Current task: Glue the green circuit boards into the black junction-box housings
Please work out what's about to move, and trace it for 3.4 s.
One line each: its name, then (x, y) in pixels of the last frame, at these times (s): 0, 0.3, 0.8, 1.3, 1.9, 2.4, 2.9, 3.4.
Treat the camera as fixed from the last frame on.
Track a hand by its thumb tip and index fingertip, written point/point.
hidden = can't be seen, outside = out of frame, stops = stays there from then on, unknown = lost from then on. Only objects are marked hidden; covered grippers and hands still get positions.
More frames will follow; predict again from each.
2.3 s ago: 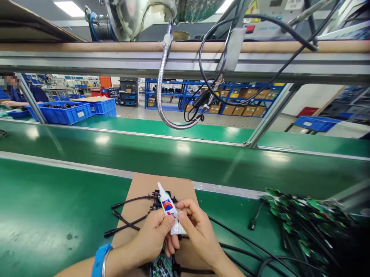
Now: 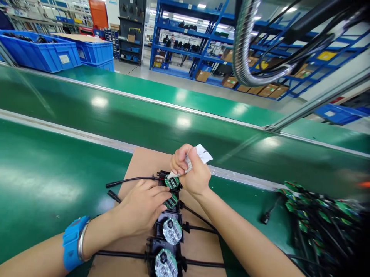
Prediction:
white glue tube: (191, 161) (185, 160) (189, 165) (196, 169) (199, 169) (179, 176) (193, 183) (188, 177)
left hand: (164, 205)/(172, 197) (166, 207)/(172, 196) (166, 207)/(172, 197) (165, 207)/(171, 197) (165, 214)/(171, 207) (157, 243)/(173, 221) stops
right hand: (193, 146)/(183, 160) (185, 147)/(179, 164) (188, 154)/(183, 171) (196, 155)/(190, 172) (195, 155)/(191, 170) (175, 162)/(174, 178) (189, 169)/(187, 188) (184, 165)/(183, 182)

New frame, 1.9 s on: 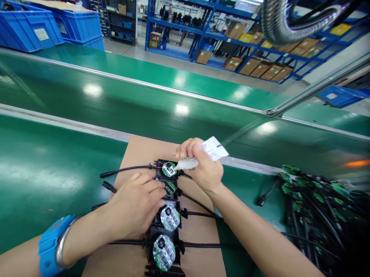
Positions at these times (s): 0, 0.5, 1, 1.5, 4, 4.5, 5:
white glue tube: (201, 156) (177, 164) (193, 172) (188, 166) (224, 226) (185, 259) outside
left hand: (163, 202)/(169, 195) (156, 229)/(172, 208) (155, 229)/(171, 210) (154, 230)/(171, 209) (148, 275)/(169, 257) outside outside
right hand: (196, 141)/(191, 158) (174, 149)/(172, 167) (189, 157)/(186, 176) (184, 153)/(182, 170) (227, 207)/(218, 229) (187, 247)/(182, 263) (202, 266)/outside

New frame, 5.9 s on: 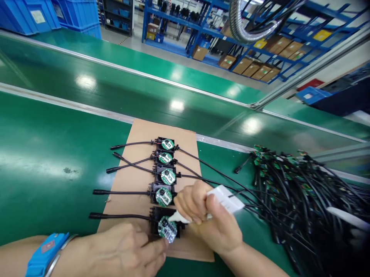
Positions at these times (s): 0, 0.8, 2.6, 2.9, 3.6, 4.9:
white glue tube: (208, 207) (203, 226) (207, 180) (222, 179) (220, 145) (220, 151)
left hand: (147, 258)/(165, 252) (148, 266)/(165, 255) unknown
right hand: (210, 192)/(202, 212) (197, 221)/(194, 238) (290, 276)/(238, 204) (254, 211)/(243, 185) (219, 154)/(218, 151) (182, 239)/(171, 227)

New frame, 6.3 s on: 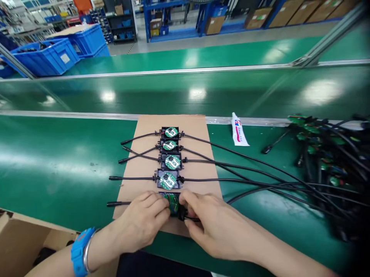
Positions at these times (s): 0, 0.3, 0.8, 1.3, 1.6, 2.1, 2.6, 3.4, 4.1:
left hand: (161, 219)/(171, 216) (158, 217)/(170, 216) (162, 224)/(182, 207) (162, 226)/(182, 205) (162, 219)/(179, 204) (149, 181)/(154, 184) (154, 175)/(154, 182) (147, 184)/(153, 181) (163, 195)/(170, 190)
right hand: (192, 219)/(185, 212) (191, 218)/(197, 228) (195, 211)/(192, 220) (191, 205)/(189, 213) (191, 199)/(187, 201) (197, 193)/(186, 190) (181, 185)/(173, 183) (178, 186)/(170, 181) (192, 192)/(188, 190)

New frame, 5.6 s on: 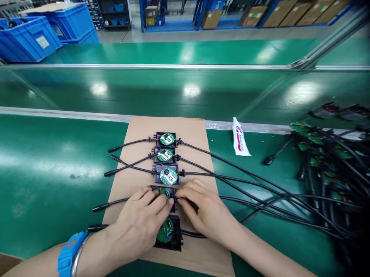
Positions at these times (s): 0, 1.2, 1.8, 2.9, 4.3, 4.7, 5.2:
left hand: (157, 215)/(172, 201) (153, 170)/(155, 172) (151, 170)/(155, 171) (147, 186)/(160, 173) (161, 187)/(173, 180) (161, 187)/(175, 177) (160, 185)/(173, 176)
right hand: (184, 198)/(178, 201) (191, 186)/(187, 192) (181, 184)/(167, 174) (176, 182)/(170, 182) (184, 177)/(181, 180) (186, 177)/(177, 176) (184, 175)/(178, 174)

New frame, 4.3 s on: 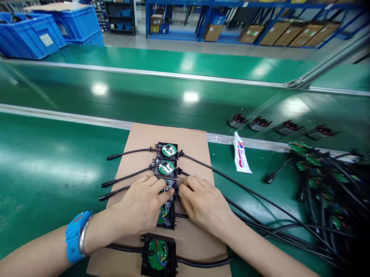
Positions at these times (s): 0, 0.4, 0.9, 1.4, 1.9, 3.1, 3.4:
cabled green circuit board in black housing: (168, 187) (169, 186) (168, 188) (162, 197) stops
left hand: (160, 202)/(173, 194) (161, 203)/(175, 191) (159, 201)/(174, 191) (146, 174)/(153, 169) (151, 163)/(152, 167) (151, 162)/(146, 168) (150, 165)/(144, 170)
right hand: (184, 192)/(181, 196) (188, 193)/(177, 190) (185, 191)/(178, 188) (186, 181)/(182, 177) (188, 179)/(177, 178) (173, 174)/(170, 174) (173, 176)/(172, 178)

